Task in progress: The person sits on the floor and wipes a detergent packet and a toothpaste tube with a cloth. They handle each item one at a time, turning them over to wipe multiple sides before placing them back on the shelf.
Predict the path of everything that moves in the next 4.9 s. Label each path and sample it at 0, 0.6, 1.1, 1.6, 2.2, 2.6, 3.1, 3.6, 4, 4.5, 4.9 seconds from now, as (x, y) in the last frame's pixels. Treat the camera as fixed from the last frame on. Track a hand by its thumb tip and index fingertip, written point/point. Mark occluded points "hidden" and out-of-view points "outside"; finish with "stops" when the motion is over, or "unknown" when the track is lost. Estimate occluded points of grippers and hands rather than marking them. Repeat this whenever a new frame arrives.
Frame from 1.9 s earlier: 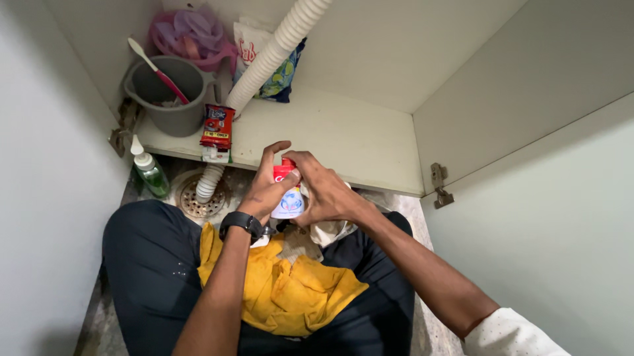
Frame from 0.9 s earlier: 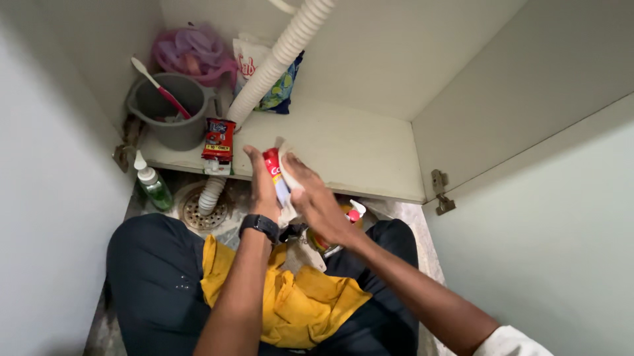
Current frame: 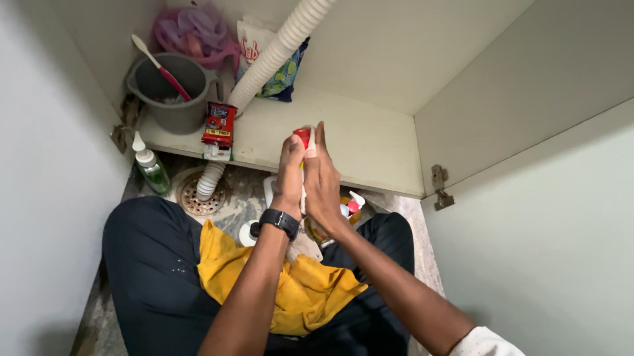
red and white Colgate container: (303, 146) (301, 152) hidden hidden (299, 160) (293, 157) (288, 152) (296, 164) (291, 159) (267, 142) (262, 140)
off-white cloth: (307, 164) (305, 183) (302, 164) (304, 170) (329, 165) (305, 187) (300, 165) (338, 177) (337, 180) (339, 163) (338, 161)
left hand: (292, 140)/(302, 133) (290, 138)/(303, 131) (286, 127)/(307, 118) (293, 136)/(312, 133) (271, 134)/(302, 139) (272, 135)/(299, 137) (268, 133)/(287, 132) (308, 156)/(304, 146) (309, 152)/(305, 143) (292, 137)/(281, 128) (287, 135)/(277, 132)
right hand: (309, 155)/(317, 127) (314, 141)/(322, 118) (306, 143)/(302, 113) (307, 156)/(304, 123) (344, 139)/(337, 118) (304, 151)/(305, 121) (302, 153)/(306, 125) (348, 138)/(328, 142) (351, 138)/(328, 135) (351, 145)/(345, 138) (359, 144)/(351, 143)

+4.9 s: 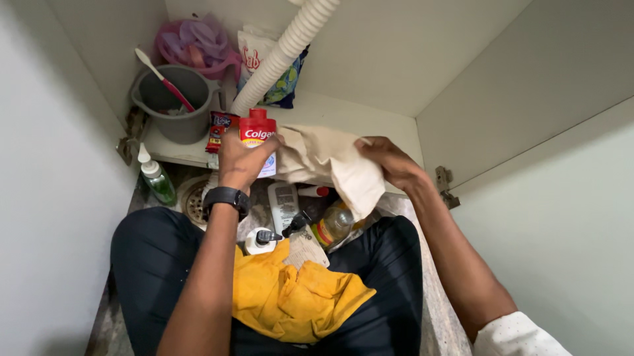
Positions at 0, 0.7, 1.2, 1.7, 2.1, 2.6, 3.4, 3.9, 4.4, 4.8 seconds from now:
red and white Colgate container: (259, 145) (307, 174) (332, 122) (312, 124) (336, 123) (332, 140) (319, 154) (329, 117) (300, 118) (320, 117)
off-white cloth: (334, 162) (348, 155) (365, 143) (352, 152) (365, 136) (372, 154) (372, 162) (356, 154) (348, 151) (332, 129)
left hand: (282, 139)/(273, 137) (324, 174)/(334, 144) (350, 119)/(358, 103) (327, 118)/(336, 106) (353, 118)/(359, 113) (355, 152)/(356, 126) (343, 162)/(344, 142) (357, 119)/(343, 96) (271, 77)/(304, 90) (301, 102)/(319, 99)
right hand: (355, 146)/(349, 145) (341, 132)/(348, 104) (331, 175)/(330, 136) (364, 138)/(357, 134) (364, 144)/(362, 129) (379, 120)/(367, 108) (390, 105)/(387, 99) (342, 172)/(345, 130) (362, 118)/(362, 110) (334, 119)/(324, 104)

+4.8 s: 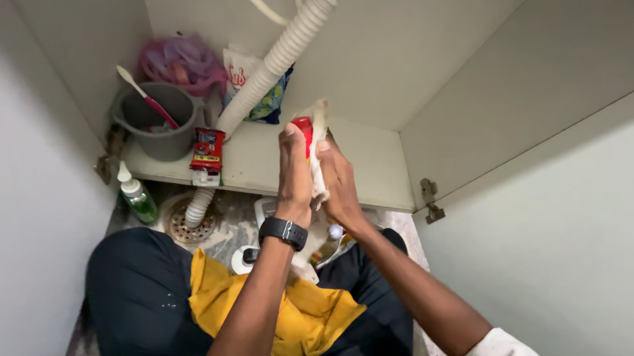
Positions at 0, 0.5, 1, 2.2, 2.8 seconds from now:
red and white Colgate container: (305, 144) (296, 143) hidden (316, 178) (314, 170)
off-white cloth: (318, 156) (310, 167) (304, 154) (336, 185) (329, 187)
left hand: (286, 132)/(303, 127) (283, 143)/(311, 135) (285, 138)/(312, 128) (330, 199)/(327, 177) (306, 183)/(308, 164)
right hand: (319, 147)/(309, 131) (310, 152)/(302, 144) (308, 143)/(299, 118) (338, 144)/(335, 151) (339, 152)/(335, 149)

